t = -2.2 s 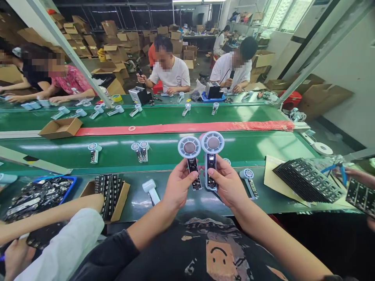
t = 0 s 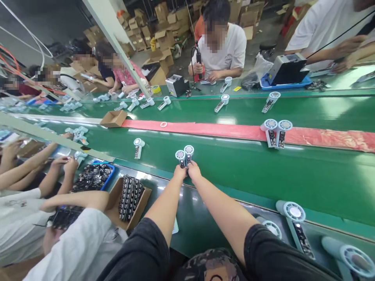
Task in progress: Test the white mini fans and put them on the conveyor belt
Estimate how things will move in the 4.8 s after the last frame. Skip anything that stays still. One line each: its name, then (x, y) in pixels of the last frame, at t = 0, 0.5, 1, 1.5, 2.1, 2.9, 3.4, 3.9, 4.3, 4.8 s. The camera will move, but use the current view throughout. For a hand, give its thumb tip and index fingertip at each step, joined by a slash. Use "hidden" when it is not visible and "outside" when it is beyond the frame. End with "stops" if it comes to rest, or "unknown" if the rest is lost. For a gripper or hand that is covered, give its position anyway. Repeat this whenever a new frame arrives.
white mini fan: (181, 158) (200, 208) (211, 217) (193, 204) (191, 209) stops
white mini fan: (189, 155) (222, 207) (246, 249) (207, 204) stops
white mini fan: (269, 256) (269, 256) (269, 256) (269, 256) (262, 243) (235, 246) (220, 228) (213, 225) (208, 223) (200, 219)
white mini fan: (281, 242) (281, 242) (281, 242) (281, 242) (275, 235) (269, 231) (269, 228) (272, 227) (272, 228) (265, 259)
left hand: (186, 162)/(185, 164) (200, 223)/(199, 208) (209, 232)/(211, 211) (194, 214)/(190, 216) (269, 253)/(263, 246) (230, 241)/(226, 243) (217, 227)/(216, 222) (211, 223)/(210, 219) (209, 222)/(206, 219) (205, 223)/(206, 213)
right hand: (185, 161)/(187, 161) (211, 216)/(217, 201) (233, 255)/(233, 228) (205, 205)/(209, 201) (272, 244)/(269, 233) (253, 231)/(261, 236) (258, 226)/(264, 232) (261, 222)/(270, 227) (260, 225)/(273, 225) (260, 254)/(258, 241)

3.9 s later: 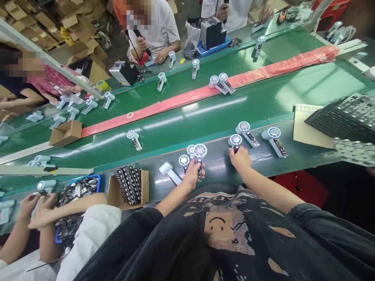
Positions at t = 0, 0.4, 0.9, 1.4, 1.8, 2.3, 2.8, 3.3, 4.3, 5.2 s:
white mini fan: (200, 159) (197, 161) (189, 153) (198, 151) (200, 156) (202, 155) (199, 160) (192, 159) (194, 159) (220, 149)
white mini fan: (236, 145) (236, 146) (227, 144) (222, 146) (226, 154) (231, 156) (225, 162) (215, 166) (219, 160) (260, 139)
left hand: (200, 163)/(199, 163) (199, 164)/(197, 165) (194, 159)/(193, 156) (206, 161)/(199, 150) (208, 169)/(203, 153) (211, 171)/(206, 153) (208, 176)/(203, 156) (202, 175)/(198, 155) (202, 167)/(196, 155) (228, 155)/(210, 149)
right hand: (231, 149)/(237, 151) (231, 152)/(238, 148) (229, 153)/(228, 151) (217, 158)/(214, 143) (221, 162)/(219, 147) (224, 165)/(223, 147) (218, 170)/(222, 151) (212, 172)/(214, 152) (217, 162)/(216, 151) (243, 149)/(234, 140)

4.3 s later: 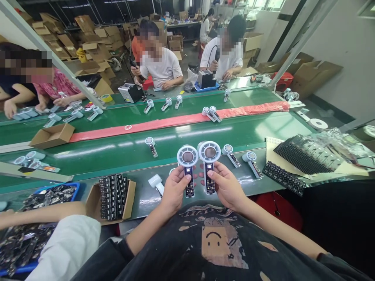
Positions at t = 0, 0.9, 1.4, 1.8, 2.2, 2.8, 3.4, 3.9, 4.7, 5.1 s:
white mini fan: (188, 167) (206, 162) (216, 159) (213, 165) (210, 162) (198, 159) (203, 158) (201, 160) (231, 176) (251, 185)
white mini fan: (209, 164) (226, 157) (235, 150) (232, 151) (231, 149) (219, 152) (226, 158) (224, 157) (264, 171) (294, 184)
left hand: (194, 175)/(189, 167) (216, 166)/(202, 162) (227, 162)/(212, 160) (226, 166)/(208, 167) (225, 170)/(208, 162) (208, 170)/(199, 158) (209, 171)/(205, 159) (206, 172)/(203, 160) (250, 194)/(226, 174) (274, 206)/(244, 182)
right hand: (207, 170)/(206, 163) (227, 162)/(221, 156) (239, 155)/(230, 150) (236, 155)/(224, 151) (236, 160)/(222, 148) (220, 166)/(213, 152) (222, 170)/(221, 157) (220, 171)/(218, 158) (270, 191)/(251, 169) (305, 208)/(278, 181)

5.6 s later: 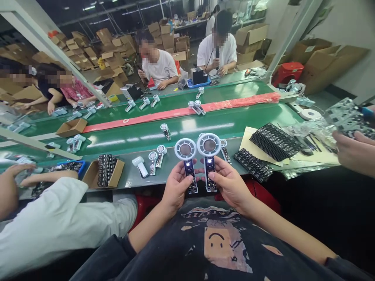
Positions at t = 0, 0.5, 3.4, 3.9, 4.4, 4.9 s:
white mini fan: (187, 162) (175, 166) hidden hidden (140, 144) (182, 143)
white mini fan: (210, 158) (194, 158) hidden (208, 139) (192, 164) (190, 167)
left hand: (195, 175)/(189, 161) (183, 177)/(177, 167) unknown
right hand: (207, 173)/(206, 157) (193, 172)/(191, 160) unknown

